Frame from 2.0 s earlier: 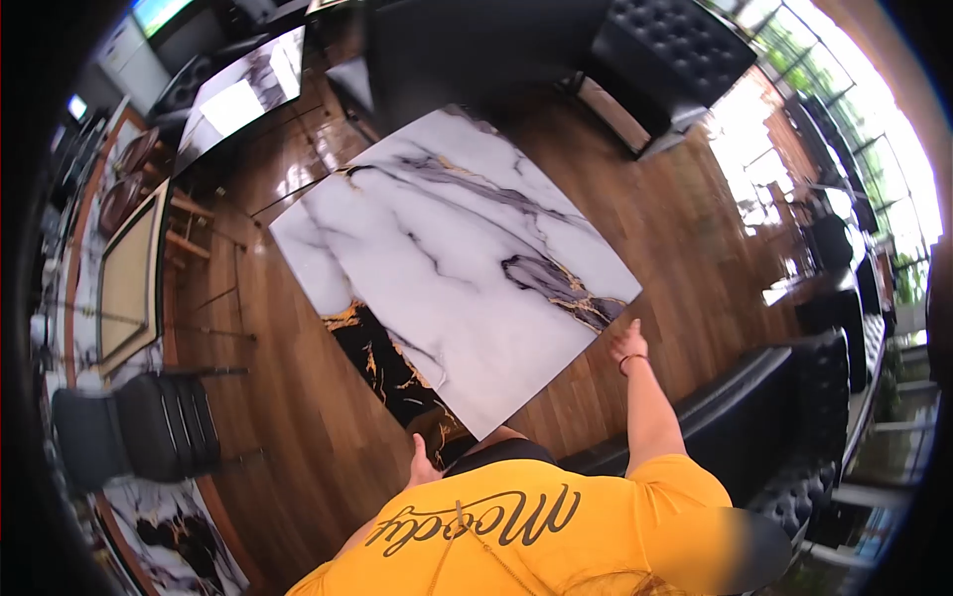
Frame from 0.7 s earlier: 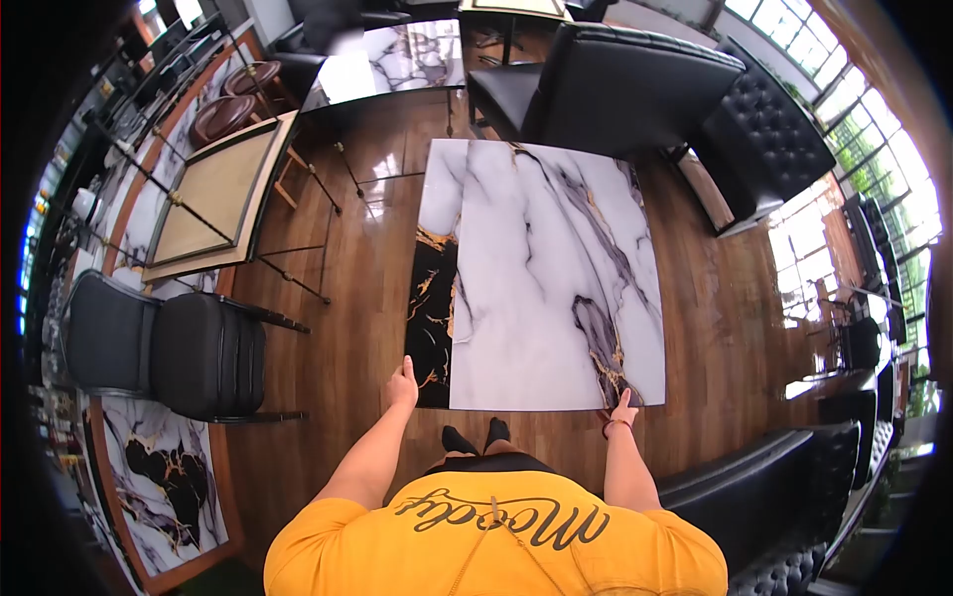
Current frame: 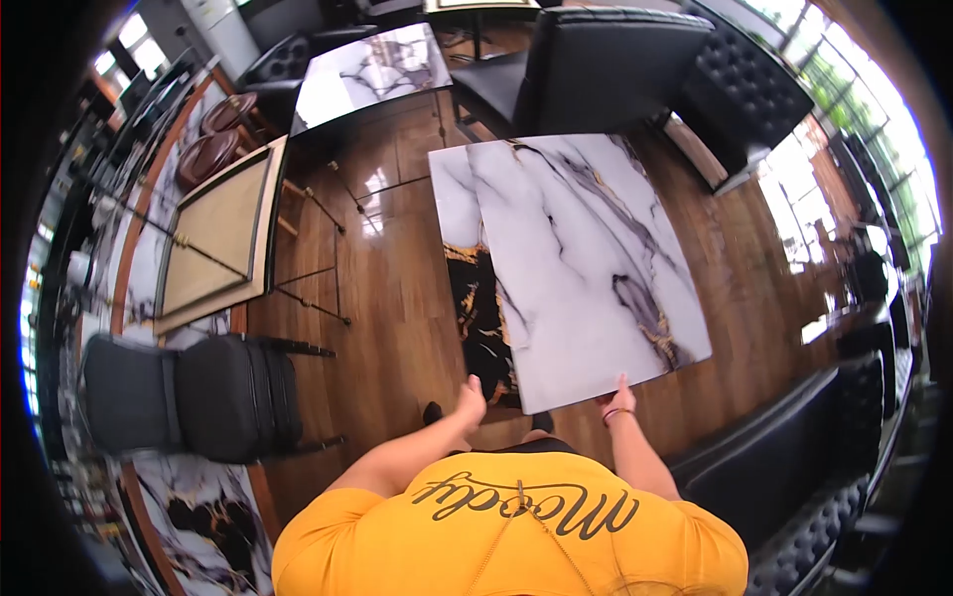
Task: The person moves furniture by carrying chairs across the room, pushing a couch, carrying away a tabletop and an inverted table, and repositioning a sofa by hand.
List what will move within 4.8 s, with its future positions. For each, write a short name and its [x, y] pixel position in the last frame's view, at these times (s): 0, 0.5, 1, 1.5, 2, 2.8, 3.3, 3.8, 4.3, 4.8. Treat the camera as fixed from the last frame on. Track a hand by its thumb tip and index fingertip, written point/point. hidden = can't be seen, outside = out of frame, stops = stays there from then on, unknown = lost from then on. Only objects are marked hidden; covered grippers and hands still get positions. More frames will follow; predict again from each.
square marble-top pedestal table: [563, 265] [563, 265] [563, 265] [563, 265] [539, 309] [547, 279] [582, 245] [565, 227] [543, 224] [519, 218]
left hand: [478, 379]/[480, 389] [501, 307]/[494, 313] [484, 277]/[486, 282] [423, 297]/[417, 306] [428, 243]/[419, 253] [428, 220]/[420, 216] [527, 264]/[542, 255] [507, 232]/[516, 221] [414, 245]/[424, 254] [390, 237]/[398, 243]
right hand: [627, 374]/[617, 375] [600, 421]/[585, 422] [585, 420]/[578, 426] [589, 475]/[588, 494] [616, 487]/[600, 493] [596, 437]/[600, 445] [565, 341]/[574, 349] [534, 293]/[557, 295] [532, 288]/[552, 292] [505, 279]/[526, 278]

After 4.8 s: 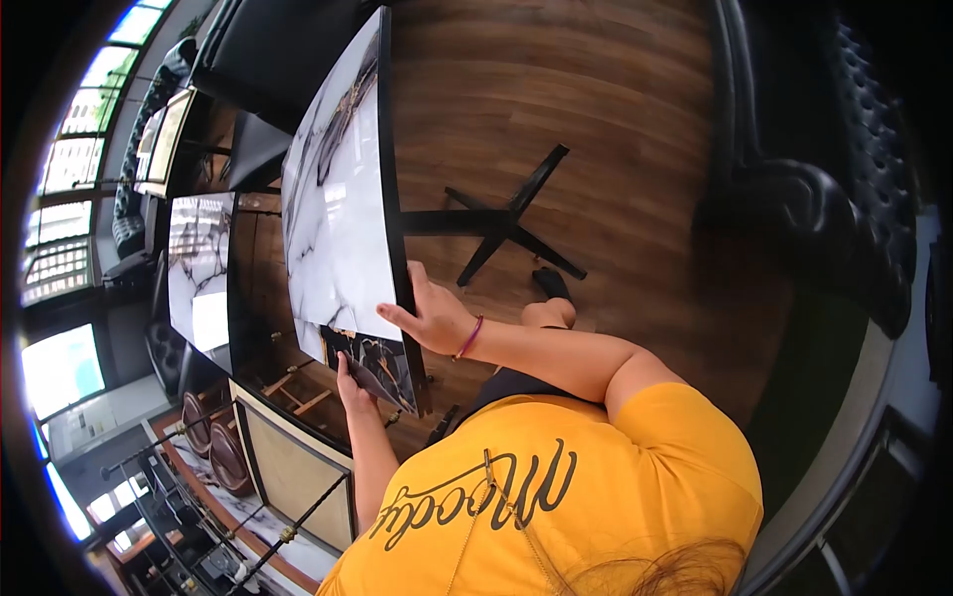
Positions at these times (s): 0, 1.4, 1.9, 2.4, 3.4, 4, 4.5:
square marble-top pedestal table: [357, 231] [348, 267] [307, 268] [323, 244] [309, 259] [304, 232] [234, 396]
left hand: [338, 353]/[346, 348] [340, 440]/[361, 440] [315, 369]/[301, 378] [336, 281]/[270, 205] [266, 389]/[178, 354] [257, 400]/[213, 373] [271, 475]/[231, 435]
right hand: [388, 305]/[404, 271] [494, 264]/[466, 264] [499, 266]/[475, 266] [506, 283]/[476, 269] [501, 260]/[489, 250] [615, 232]/[601, 218] [654, 244]/[634, 224]

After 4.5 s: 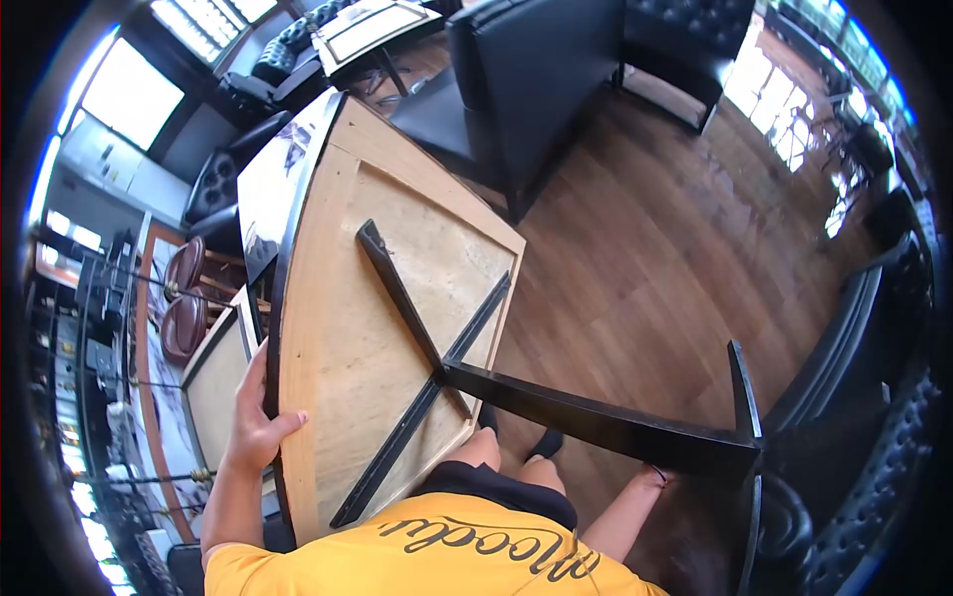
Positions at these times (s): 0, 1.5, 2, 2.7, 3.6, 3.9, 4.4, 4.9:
square marble-top pedestal table: [439, 370] [357, 457] [379, 494] [407, 463] [415, 458] [410, 456] [440, 401] [442, 385]
left hand: [301, 421]/[282, 340] outside outside outside outside/[389, 590] outside/[399, 578] [444, 539]/[453, 520] [452, 520]/[455, 502]
right hand: [702, 451]/[698, 427] [760, 205]/[737, 154] [822, 84]/[848, 138] unknown

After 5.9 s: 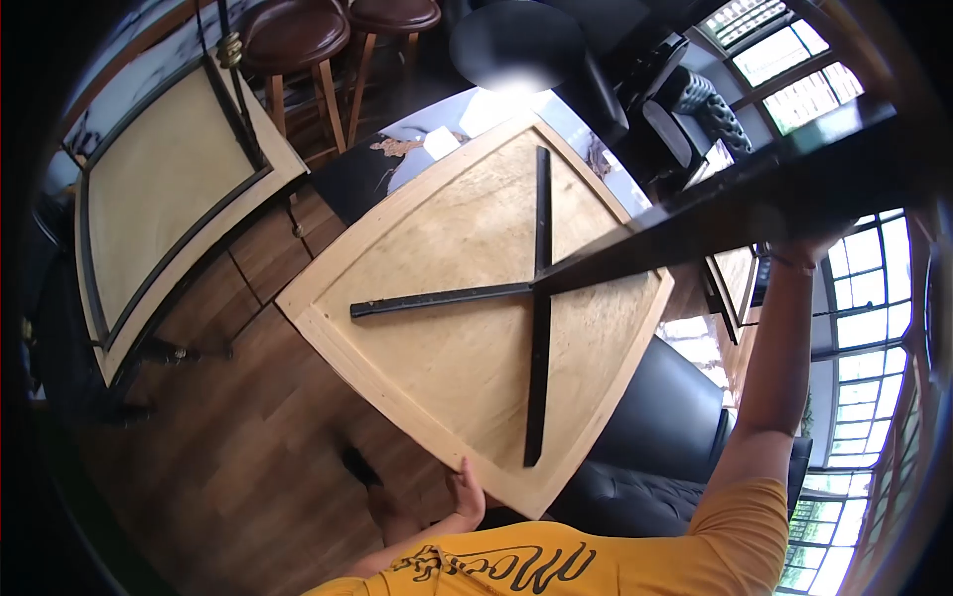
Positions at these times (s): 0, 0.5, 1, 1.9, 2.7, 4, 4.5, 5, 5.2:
square marble-top pedestal table: [529, 289] [529, 256] [536, 202] [546, 172] [608, 198] hidden hidden hidden hidden
left hand: [461, 459]/[467, 453] [385, 371]/[385, 358] [373, 253]/[362, 250] [369, 212]/[354, 225] [487, 348]/[485, 338] outside unknown
right hand: [843, 197]/[831, 168] [797, 124]/[786, 124] [745, 42]/[763, 52] [661, 81]/[693, 84] [394, 567]/[374, 553] outside [268, 591]/[269, 580] outside outside

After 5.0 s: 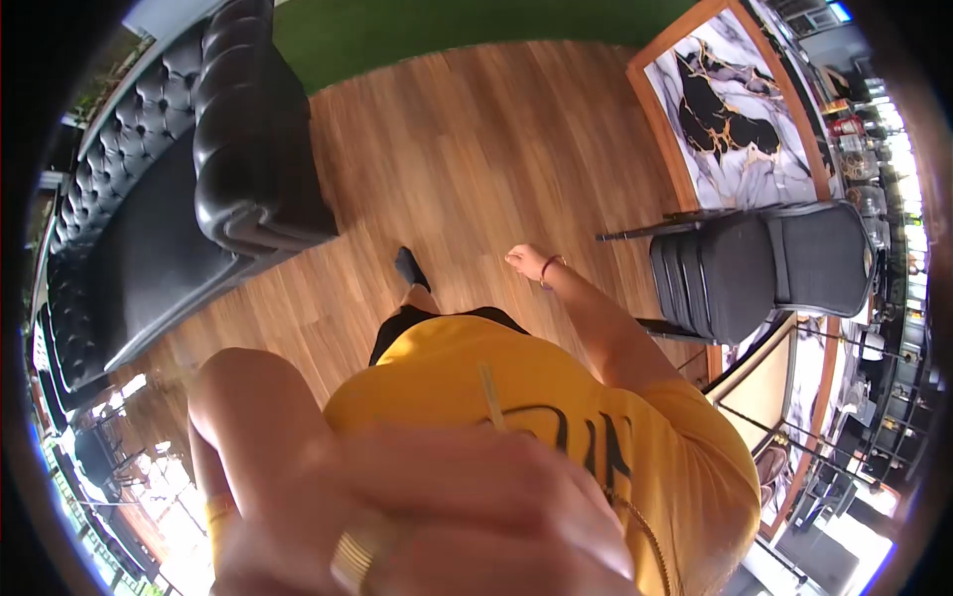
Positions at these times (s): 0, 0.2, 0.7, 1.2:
left hand: outside outside outside [246, 173]/[236, 182]
right hand: [507, 258]/[511, 261] [509, 234]/[510, 237] [539, 245]/[539, 250] [438, 53]/[452, 52]

